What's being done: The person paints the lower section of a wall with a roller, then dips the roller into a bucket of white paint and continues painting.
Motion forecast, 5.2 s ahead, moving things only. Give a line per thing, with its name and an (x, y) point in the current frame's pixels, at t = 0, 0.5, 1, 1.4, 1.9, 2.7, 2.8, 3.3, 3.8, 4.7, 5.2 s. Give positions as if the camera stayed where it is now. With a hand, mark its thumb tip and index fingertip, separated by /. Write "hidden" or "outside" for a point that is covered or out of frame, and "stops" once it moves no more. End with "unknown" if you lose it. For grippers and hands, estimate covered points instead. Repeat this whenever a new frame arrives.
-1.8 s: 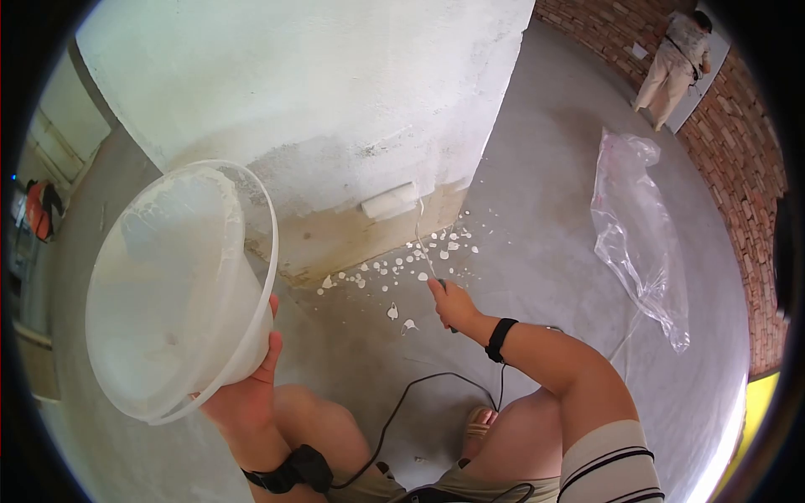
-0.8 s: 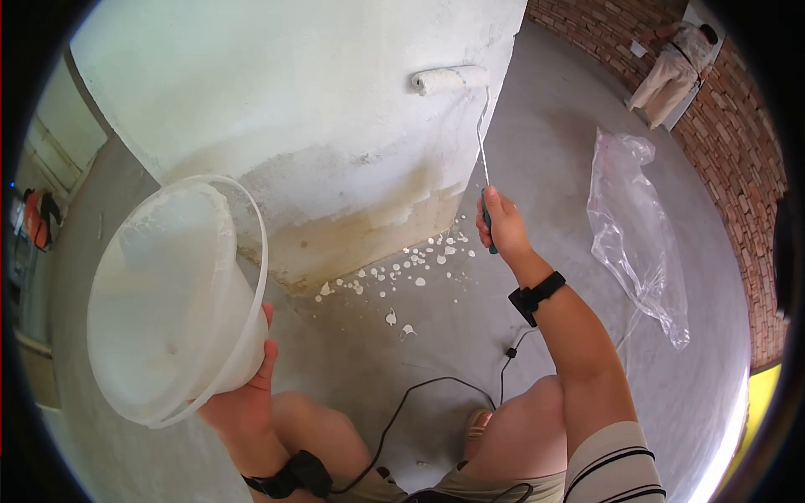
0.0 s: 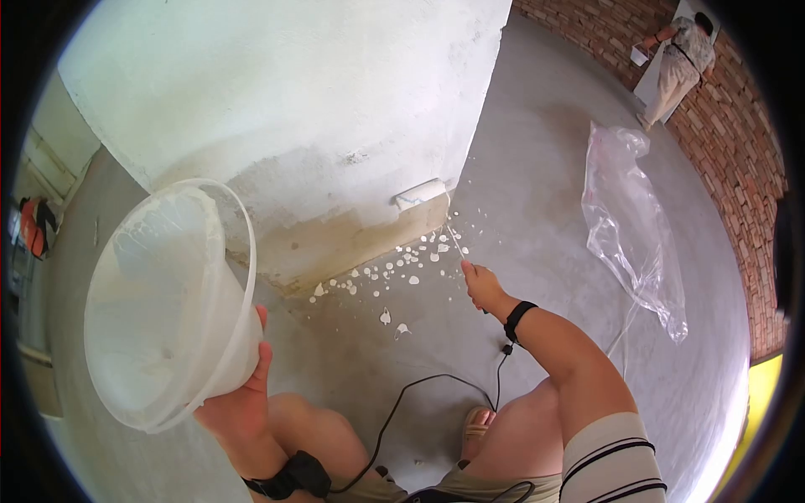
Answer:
paint roller with teal handle: (421, 195) (418, 211) (440, 56) (424, 147) (413, 215) (432, 68) (436, 61) (418, 142) (412, 172) (404, 103) (399, 209)
right hand: (463, 262)/(465, 282) (462, 267)/(468, 289) (475, 180)/(469, 214) (461, 235)/(460, 256) (454, 270)/(462, 294) (462, 185)/(452, 215) (465, 177)/(453, 207) (453, 232)/(451, 255) (454, 252)/(454, 272) (450, 207)/(449, 228) (443, 274)/(448, 294)

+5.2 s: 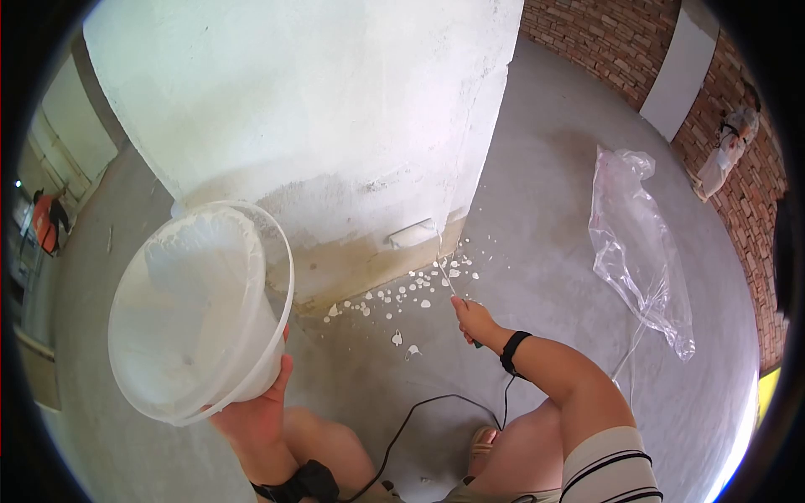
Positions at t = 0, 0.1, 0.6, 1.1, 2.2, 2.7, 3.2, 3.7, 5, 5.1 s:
translucent plastic paint bucket: (196, 314) (196, 317) (188, 322) (148, 329) (285, 362) (292, 360) (278, 352) (229, 335) (169, 339) (144, 354)
paint roller with teal handle: (413, 235) (411, 240) (410, 236) (287, 223) (257, 363) (262, 365) (257, 356) (232, 305) (221, 154) (258, 150)
left hand: (183, 368)/(222, 318) (189, 365)/(224, 319) (177, 379)/(215, 325) (146, 380)/(174, 327) (229, 360)/(250, 344) (236, 363)/(257, 347) (234, 366)/(250, 348) (190, 364)/(209, 344) (156, 399)/(175, 357) (141, 411)/(154, 369)
right hand: (454, 297)/(458, 317) (455, 299)/(461, 320) (445, 305)/(450, 326) (376, 322)/(384, 330) (351, 385)/(339, 359) (345, 383)/(339, 361) (350, 374)/(353, 360) (340, 356)/(349, 390) (370, 347)/(358, 324) (358, 328)/(360, 300)

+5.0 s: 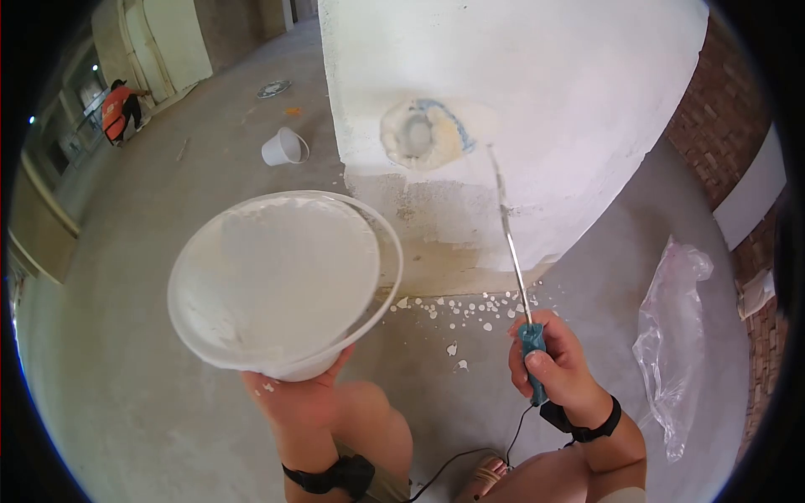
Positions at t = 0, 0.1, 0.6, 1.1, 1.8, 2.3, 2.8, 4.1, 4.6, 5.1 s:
translucent plastic paint bucket: (279, 284) (238, 289) (251, 300) (256, 296) (258, 301) (267, 305) (275, 297) (290, 294) stops
paint roller with teal handle: (438, 133) (459, 145) (365, 172) (379, 257) (375, 162) (383, 265) (417, 201) (422, 278) (416, 266) (419, 222)
left hand: (239, 342)/(274, 303) (212, 349)/(240, 307) (232, 346)/(271, 308) (240, 340)/(283, 303) (241, 352)/(293, 310) (257, 347)/(298, 313) (257, 342)/(308, 304) (272, 337)/(324, 303) stops
right hand: (527, 356)/(513, 334) (502, 336)/(506, 312) (402, 302)/(400, 302) (395, 341)/(394, 348) (405, 293)/(405, 301) (404, 343)/(410, 346) (426, 315)/(423, 321) (428, 352)/(428, 356) (424, 346)/(426, 347) (421, 325)/(417, 334)

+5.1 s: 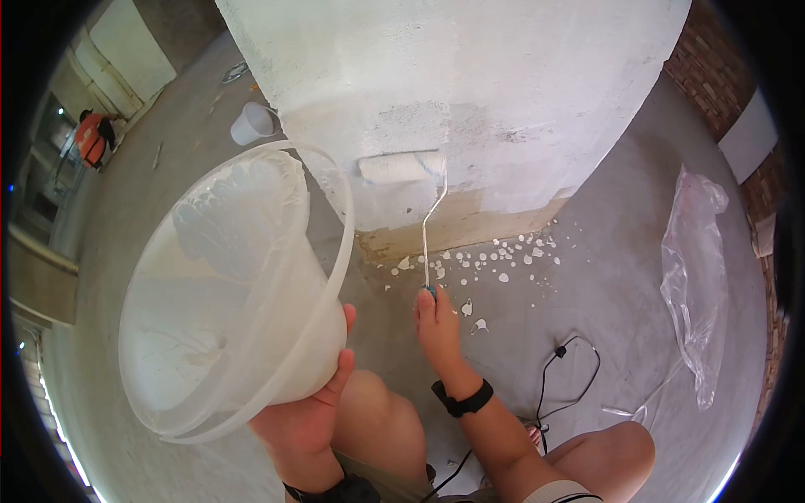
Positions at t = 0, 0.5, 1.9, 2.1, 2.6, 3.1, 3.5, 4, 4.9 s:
translucent plastic paint bucket: (233, 294) (237, 291) (243, 283) (250, 279) (254, 278) (257, 274) (260, 271) (263, 272) (269, 274)
paint roller with teal handle: (401, 167) (398, 119) (424, 71) (433, 124) (430, 221) (493, 75) (470, 151) (453, 234) (479, 167)
left hand: (221, 348)/(280, 294) (226, 347)/(283, 292) (232, 342)/(290, 291) (237, 337)/(295, 287) (239, 338)/(296, 286) unknown
right hand: (423, 292)/(421, 302) (434, 263)/(433, 267) (478, 223)/(467, 234) (466, 250)/(460, 255) (452, 307)/(453, 308) (512, 228)/(496, 247) (483, 260)/(472, 269) (472, 313)/(472, 317) (498, 266)/(487, 276)

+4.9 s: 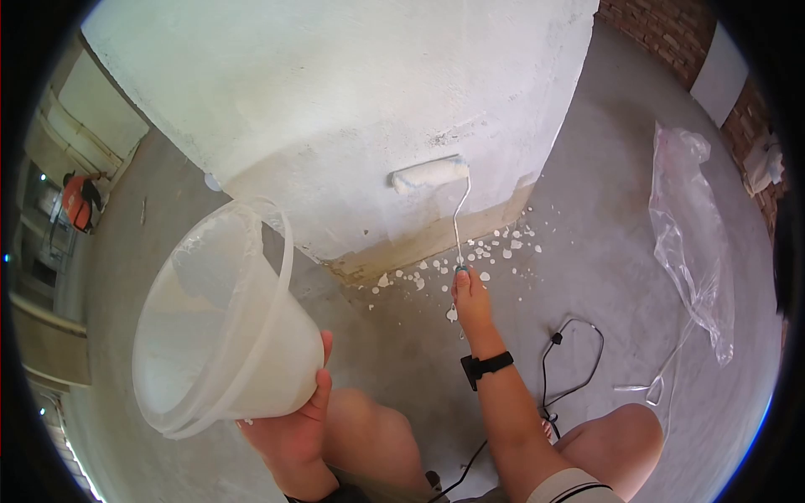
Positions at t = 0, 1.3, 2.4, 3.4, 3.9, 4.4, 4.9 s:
translucent plastic paint bucket: (226, 319) (221, 321) (211, 340) (210, 335) (208, 331) (212, 330) (215, 330)
paint roller with teal handle: (429, 175) (348, 175) (268, 150) (353, 252) (330, 250) (374, 271) (351, 160)
right hand: (465, 269)/(458, 281) (417, 280)/(415, 278) (374, 267)/(379, 265) (408, 330)/(412, 327) (388, 325)/(396, 324) (417, 336)/(426, 334) (405, 284)/(404, 286)

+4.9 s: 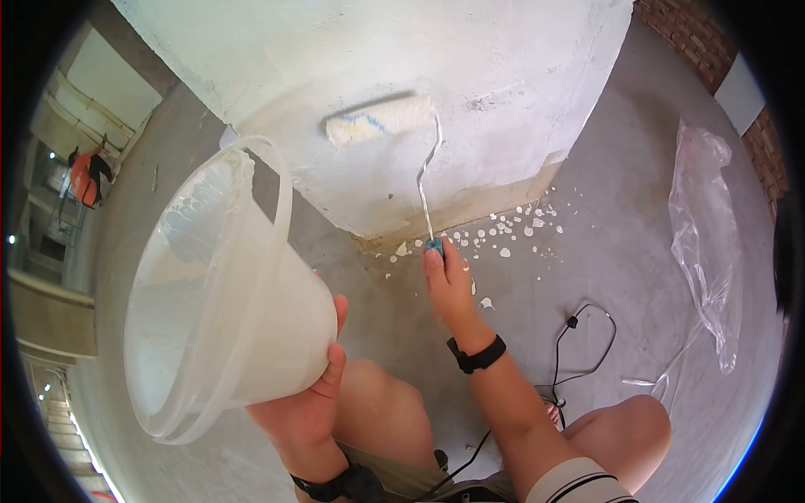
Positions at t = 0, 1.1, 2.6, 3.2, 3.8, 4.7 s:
paint roller with teal handle: (380, 121) (411, 184) (380, 61) (404, 207) (399, 30) (422, 114)
right hand: (430, 252)/(428, 255) (449, 279)/(452, 279) (448, 227)/(444, 233) (449, 288)/(453, 287) (472, 195)/(467, 189) (466, 236)/(465, 235)

